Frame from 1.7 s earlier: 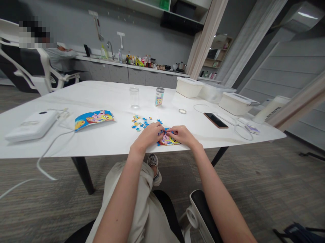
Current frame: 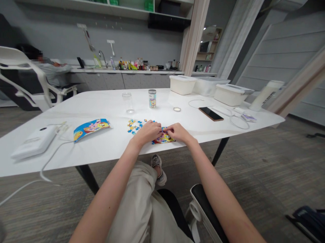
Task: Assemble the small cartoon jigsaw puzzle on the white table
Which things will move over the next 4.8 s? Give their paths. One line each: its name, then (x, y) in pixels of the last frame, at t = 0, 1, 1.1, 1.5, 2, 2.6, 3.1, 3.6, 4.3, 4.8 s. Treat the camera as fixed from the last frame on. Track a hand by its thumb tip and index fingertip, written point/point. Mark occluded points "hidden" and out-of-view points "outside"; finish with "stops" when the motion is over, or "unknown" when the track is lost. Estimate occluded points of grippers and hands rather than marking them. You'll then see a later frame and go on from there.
left hand: (162, 132)/(159, 134) (159, 133)/(161, 130) (159, 133)/(161, 131) (156, 131)/(161, 131) (154, 130)/(159, 128) (155, 131)/(159, 129) (162, 136)/(162, 131) (162, 137)/(161, 129) (163, 137)/(162, 132) (163, 137)/(161, 133)

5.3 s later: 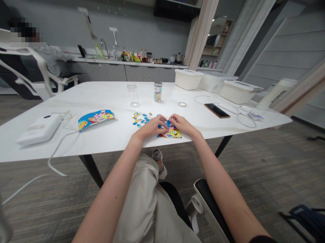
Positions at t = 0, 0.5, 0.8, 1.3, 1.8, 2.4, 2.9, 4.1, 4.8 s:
blue joined puzzle pieces: (169, 124) (168, 122) (168, 123) (168, 123) (167, 121) (168, 119) (168, 118) (164, 113) (161, 113)
left hand: (168, 131)/(168, 131) (168, 131)/(169, 131) (168, 131)/(169, 131) (168, 130)/(168, 126) (167, 124)/(166, 123) (168, 121)/(165, 121) (167, 118)/(164, 119) (164, 114)/(162, 116) (158, 114)/(159, 115)
right hand: (170, 121)/(169, 121) (168, 124)/(168, 124) (168, 122)/(168, 123) (168, 122)/(168, 123) (168, 121)/(168, 122) (169, 121)/(169, 122) (169, 122)/(169, 122) (169, 117)/(170, 119) (165, 116)/(166, 117)

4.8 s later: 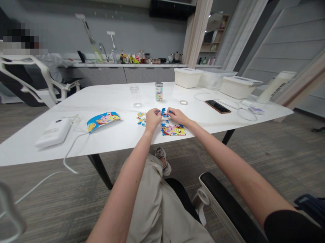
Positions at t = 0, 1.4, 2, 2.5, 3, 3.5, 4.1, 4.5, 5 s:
left hand: (161, 113)/(161, 114) (158, 116)/(157, 112) (164, 116)/(164, 117) (166, 120)/(164, 120) (163, 118)/(162, 119) (163, 119)/(164, 118) (157, 117)/(157, 114) (155, 117)/(157, 114) (161, 117)/(164, 116)
right hand: (168, 114)/(169, 115) (165, 119)/(164, 117) (165, 113)/(166, 114) (171, 112)/(168, 113) (175, 114)/(170, 113) (174, 115)/(170, 113) (177, 114)/(171, 114) (169, 118)/(170, 117) (172, 115)/(170, 117)

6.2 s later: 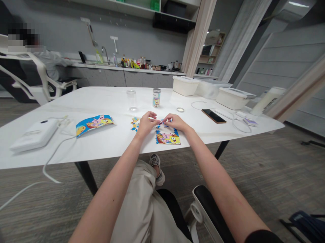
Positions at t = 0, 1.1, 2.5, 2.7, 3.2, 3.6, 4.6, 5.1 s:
small blue puzzle piece: hidden (166, 127) (166, 127) (166, 127) (166, 127) (166, 125) (175, 129) (175, 130)
left hand: (160, 122)/(156, 117) (171, 144)/(173, 140) stops
right hand: (164, 123)/(163, 123) (171, 130)/(170, 131) (171, 131)/(170, 132) (171, 131)/(171, 131) (171, 129)/(170, 129) (166, 126)/(165, 125) (174, 128)/(173, 128) (173, 129)/(174, 129)

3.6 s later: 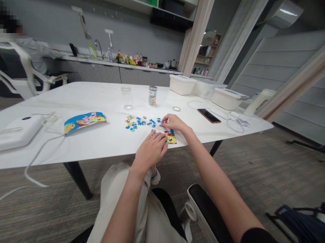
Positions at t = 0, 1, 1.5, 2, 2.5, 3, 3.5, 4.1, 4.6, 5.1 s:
small blue puzzle piece: (162, 124) (171, 128) (171, 129) (171, 127) (171, 128) (171, 129) (171, 129) hidden hidden hidden
right hand: (161, 125)/(161, 124) (170, 127)/(169, 127) (169, 129)/(170, 128) (170, 128)/(170, 122) (171, 127)/(168, 125) (169, 128)/(170, 125) (169, 129)/(171, 126) (165, 126)/(167, 123) stops

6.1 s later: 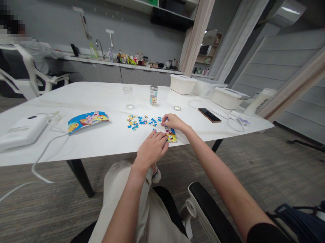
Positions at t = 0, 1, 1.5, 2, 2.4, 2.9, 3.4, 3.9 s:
right hand: (163, 124)/(162, 124) (170, 127)/(169, 128) (170, 127)/(168, 128) (170, 128)/(168, 129) stops

